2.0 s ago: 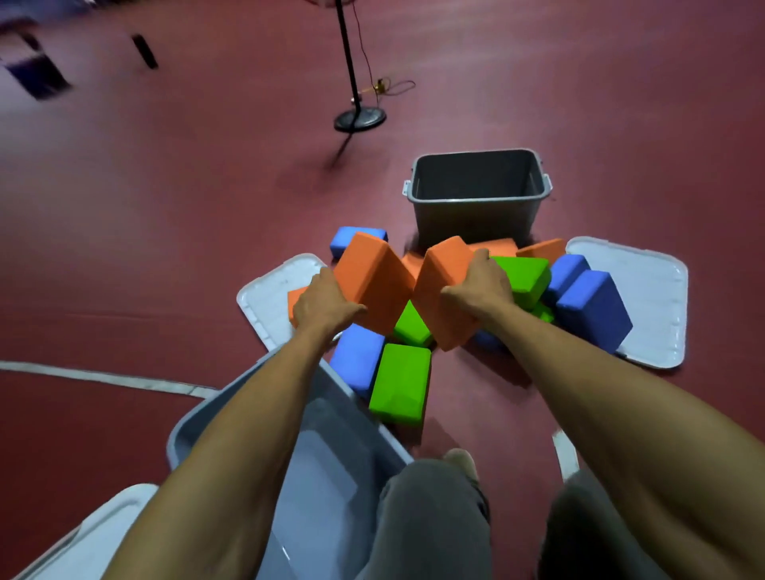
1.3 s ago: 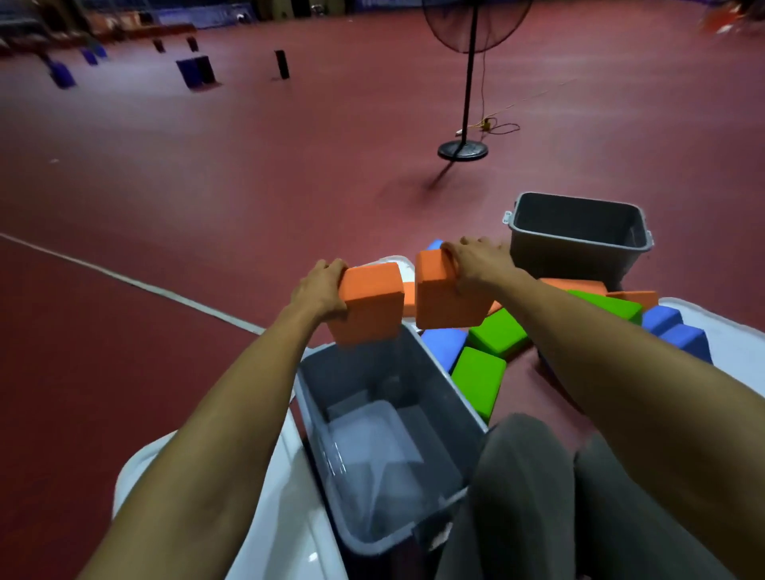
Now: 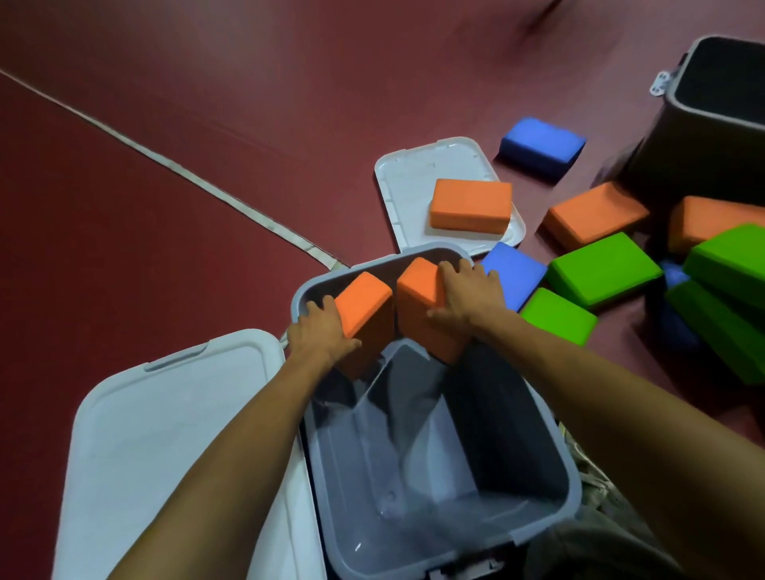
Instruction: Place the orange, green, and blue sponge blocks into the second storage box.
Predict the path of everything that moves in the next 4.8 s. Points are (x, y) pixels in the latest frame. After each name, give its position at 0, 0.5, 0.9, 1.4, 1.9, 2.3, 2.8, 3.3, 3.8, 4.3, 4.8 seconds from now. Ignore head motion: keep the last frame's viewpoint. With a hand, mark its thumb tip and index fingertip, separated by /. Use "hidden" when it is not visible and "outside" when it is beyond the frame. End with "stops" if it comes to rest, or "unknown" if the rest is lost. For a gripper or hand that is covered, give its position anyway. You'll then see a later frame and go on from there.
orange sponge block: (362, 319) (351, 315) (359, 315) (369, 316) (365, 320) (363, 317) (368, 320) (377, 323) stops
orange sponge block: (428, 307) (421, 305) (420, 292) (420, 303) (414, 308) (413, 306) (416, 309) (418, 301) stops
blue sponge block: (514, 274) (514, 274) (514, 274) (514, 274) (514, 274) (514, 274) (514, 274) (514, 274) (514, 274) (514, 274) (503, 284)
green sponge block: (558, 318) (558, 318) (558, 318) (558, 318) (558, 318) (558, 318) (558, 318) (558, 318) (558, 318) (547, 338) (540, 337)
left hand: (359, 345)/(329, 307) (333, 343)/(308, 305) (341, 336)/(326, 294) (345, 341)/(339, 299) (342, 342)/(336, 297) (340, 339)/(336, 296) (353, 345)/(341, 290) (480, 302)/(477, 250) (555, 313)/(553, 269) (519, 320)/(483, 303) (504, 312)/(449, 291)
right hand: (432, 313)/(445, 271) (426, 295)/(419, 257) (439, 287)/(413, 246) (436, 312)/(418, 266) (427, 307)/(408, 270) (426, 311)/(410, 272) (437, 319)/(411, 273) (483, 291)/(487, 255) (558, 319)/(582, 292) (543, 356)/(580, 358) (536, 350)/(573, 369)

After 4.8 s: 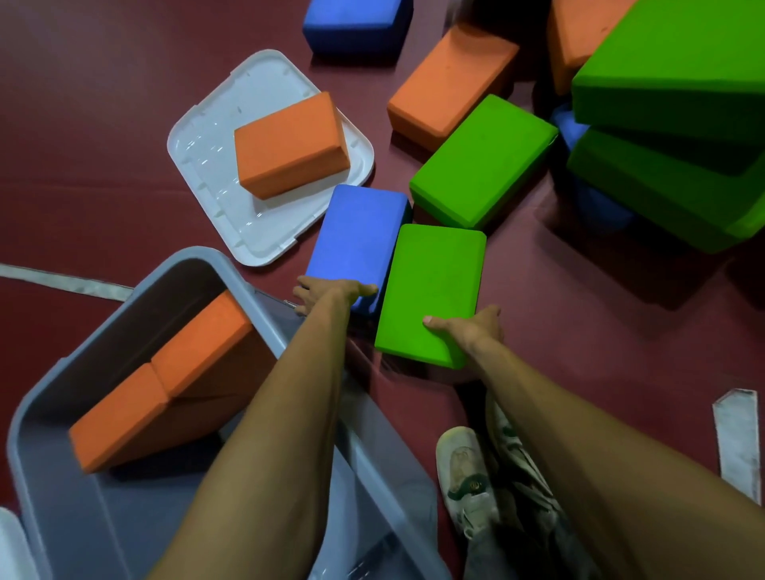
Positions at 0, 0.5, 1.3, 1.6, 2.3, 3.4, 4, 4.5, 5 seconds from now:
blue sponge block: (357, 245) (363, 240) (100, 142) outside outside (146, 459) (145, 473) (138, 481) (127, 463)
green sponge block: (432, 293) (446, 289) (322, 174) hidden outside (214, 401) (226, 407) (222, 418) (226, 434)
left hand: (374, 281)/(298, 284) (364, 265)/(300, 273) (97, 134)/outside unknown
right hand: (427, 319)/(489, 315) (439, 304)/(486, 313) (346, 175)/(440, 29) unknown

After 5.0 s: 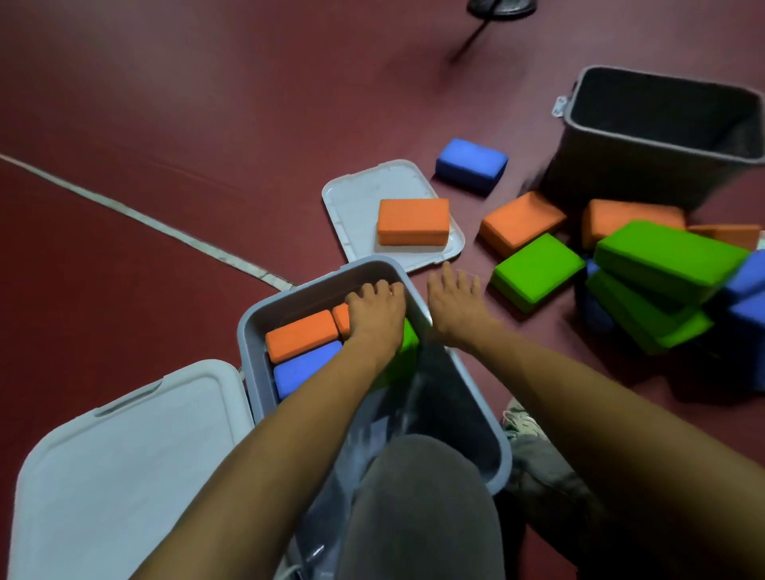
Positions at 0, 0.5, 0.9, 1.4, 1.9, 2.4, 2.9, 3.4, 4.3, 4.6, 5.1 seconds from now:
green sponge block: (669, 259) (669, 259) (669, 259) (669, 259) (673, 257) (657, 261) (672, 270) (640, 295) (303, 390) (305, 414) (307, 412)
blue sponge block: (748, 329) (748, 329) (748, 329) (748, 329) (748, 329) outside outside (746, 285) (411, 364) (394, 394) (378, 384)
left hand: (385, 323)/(388, 292) (547, 313)/(544, 264) (667, 330)/(663, 284) (678, 341)/(655, 305) (719, 278)/(692, 299) (701, 274)/(665, 288) (721, 275)/(654, 252) (740, 287)/(723, 236) (342, 397)/(329, 322) (336, 428)/(331, 369) (338, 425)/(335, 375)
right hand: (430, 323)/(437, 272) (568, 336)/(593, 274) (656, 348)/(695, 309) (661, 342)/(697, 349) (733, 312)/outside (719, 333)/(758, 309) outside outside (465, 358)/(407, 299) (432, 372)/(385, 339) (402, 364)/(377, 345)

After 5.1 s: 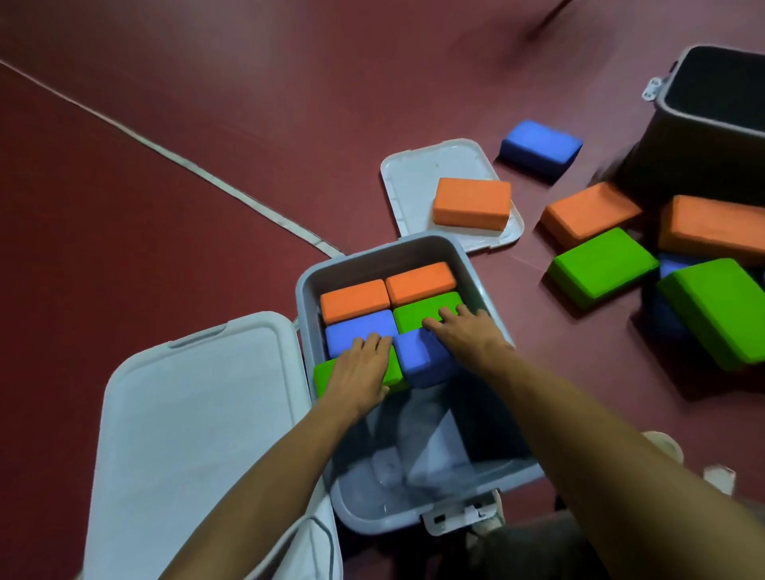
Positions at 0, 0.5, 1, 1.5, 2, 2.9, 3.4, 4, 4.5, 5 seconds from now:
green sponge block: (602, 267) (602, 267) (602, 267) (602, 267) (602, 267) (586, 267) (608, 283) (616, 247) (474, 262) (369, 400)
torn green sponge block: (717, 309) (717, 309) (717, 309) (717, 309) (717, 309) (732, 312) (744, 296) (725, 279) (609, 277) (460, 383)
left hand: (386, 388)/(387, 341) (399, 385)/(397, 343) (406, 375)/(407, 337) (547, 315)/(536, 280) (746, 271)/(726, 235) (598, 283)/(556, 252) (636, 301)/(573, 290) (697, 236)/(662, 197) (518, 264)/(520, 182) (387, 414)/(361, 349)
right hand: (454, 340)/(430, 318) (472, 363)/(449, 341) (468, 364)/(442, 325) (555, 320)/(554, 278) (737, 280)/(754, 262) (741, 319)/(736, 359) (740, 301)/(759, 342) (723, 288)/outside (619, 286)/(645, 220) (466, 390)/(444, 325)

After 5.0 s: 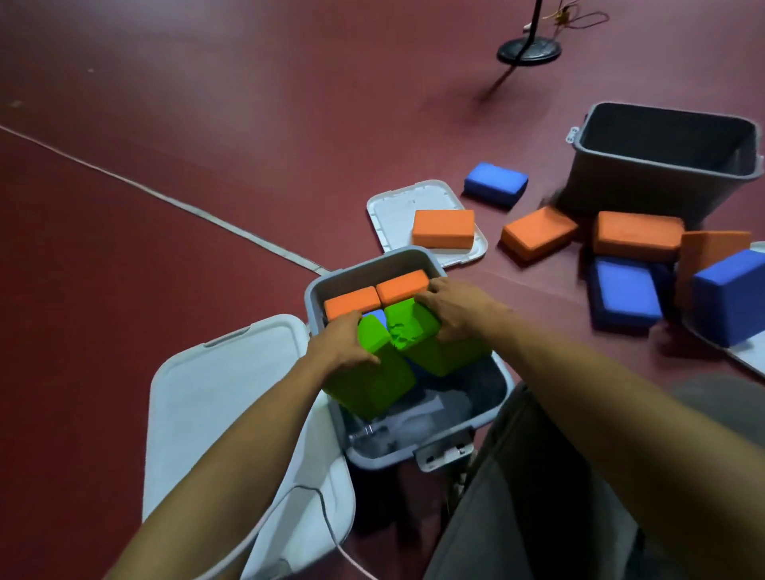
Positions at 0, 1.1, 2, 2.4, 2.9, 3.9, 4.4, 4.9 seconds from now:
green sponge block: (368, 371) (373, 371) (374, 387) (377, 392) (369, 382) hidden hidden hidden
torn green sponge block: (433, 335) (439, 352) (432, 361) stops
blue sponge block: (729, 295) (729, 295) (729, 295) (729, 295) (729, 295) (729, 295) (729, 295) (754, 290)
left hand: (382, 361)/(361, 321) (389, 373)/(382, 327) (395, 398)/(388, 360) (392, 384)/(399, 359) (409, 387)/(400, 340) (612, 275)/(592, 252) (655, 279)/(635, 264) (712, 245)/(689, 224)
right hand: (436, 337)/(419, 297) (454, 344)/(431, 310) (444, 347)/(434, 336) (455, 367)/(440, 346) (441, 354)/(433, 335) (628, 285)/(646, 272) (680, 302)/(693, 283) (702, 284)/(713, 270)

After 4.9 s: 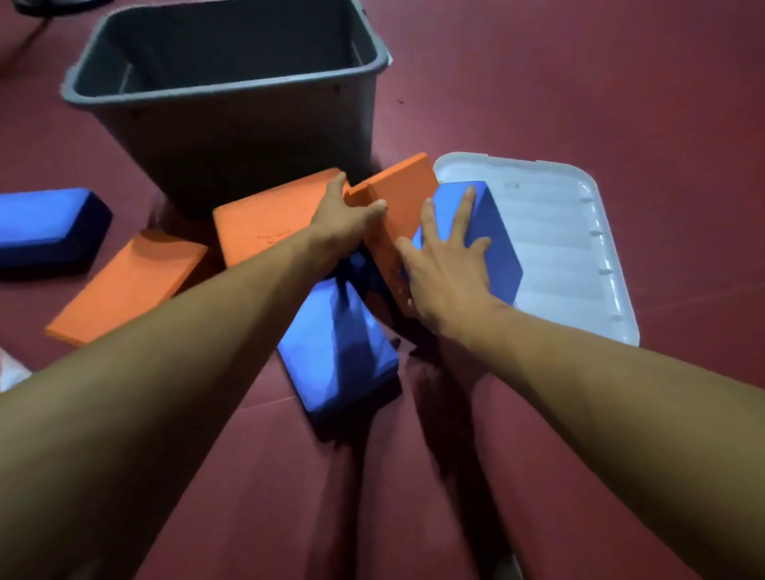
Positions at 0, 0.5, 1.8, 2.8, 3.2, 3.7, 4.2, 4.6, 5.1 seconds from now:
orange sponge block: (394, 221) (404, 255) hidden hidden hidden hidden hidden hidden hidden
left hand: (388, 202)/(343, 176) (414, 254)/(364, 240) unknown
right hand: (414, 280)/(413, 245) (463, 291)/(455, 220) unknown

